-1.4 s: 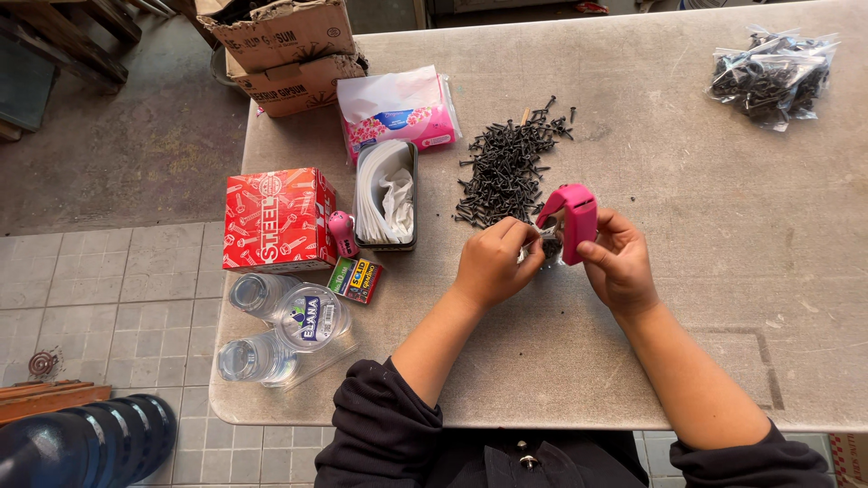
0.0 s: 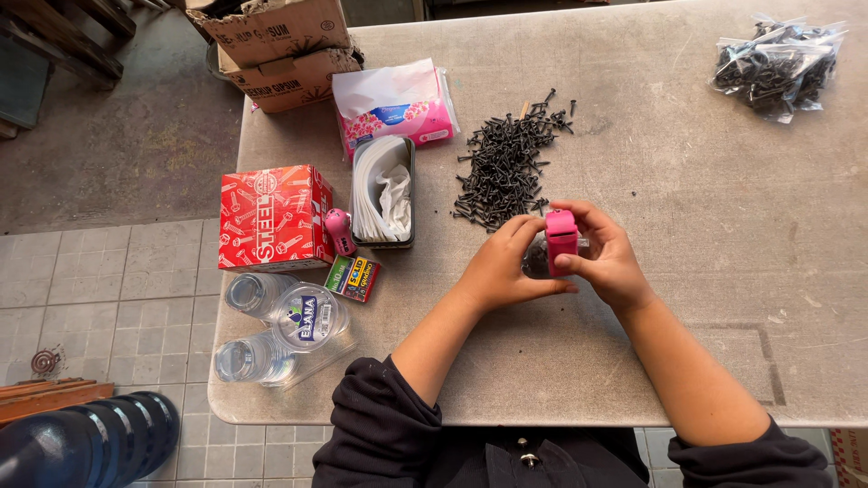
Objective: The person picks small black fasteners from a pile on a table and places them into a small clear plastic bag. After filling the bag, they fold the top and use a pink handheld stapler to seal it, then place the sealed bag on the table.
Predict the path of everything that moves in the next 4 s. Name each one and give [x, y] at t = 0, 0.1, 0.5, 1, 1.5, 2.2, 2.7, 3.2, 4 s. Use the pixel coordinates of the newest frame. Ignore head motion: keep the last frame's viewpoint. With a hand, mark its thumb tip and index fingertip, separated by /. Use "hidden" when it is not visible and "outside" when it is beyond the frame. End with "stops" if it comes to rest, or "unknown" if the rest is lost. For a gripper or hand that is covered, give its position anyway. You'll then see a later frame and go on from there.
pink handheld stapler: [562, 240] [578, 229] [622, 231] outside stops
small clear bag of black screws: [538, 258] [540, 252] [534, 238] [557, 236] [559, 226] [570, 187] [575, 173] [801, 56] [801, 56]
left hand: [570, 288]/[553, 229] [559, 273]/[552, 221] [555, 250]/[536, 211] [571, 241]/[542, 219] [571, 245]/[524, 208] [573, 215]/[556, 163] [582, 207]/[551, 157] [608, 179]/[623, 127] [482, 168]/[489, 128]
right hand: [556, 260]/[562, 203] [573, 239]/[565, 209] [581, 254]/[594, 219] [571, 245]/[586, 203] [577, 240]/[584, 199] [569, 217]/[580, 180] [577, 205]/[583, 148] [585, 179]/[576, 153] [486, 152]/[481, 147]

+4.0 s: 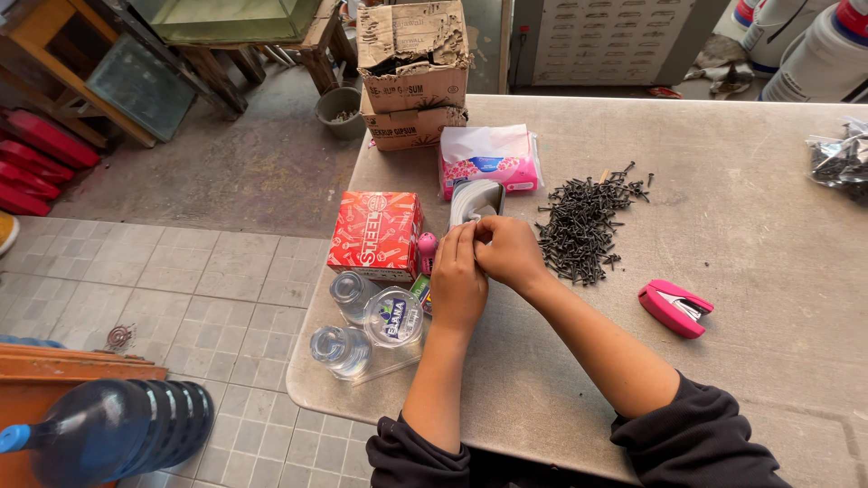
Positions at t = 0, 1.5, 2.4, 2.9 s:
small empty clear plastic bag: [473, 217] [507, 301] [515, 325] [509, 325]
left hand: [468, 255]/[474, 224] [519, 322]/[509, 329] [508, 334]/[514, 346] [495, 318]/[504, 335]
right hand: [474, 242]/[470, 238] [510, 324]/[519, 322] [524, 310]/[517, 309] [523, 307]/[519, 315]

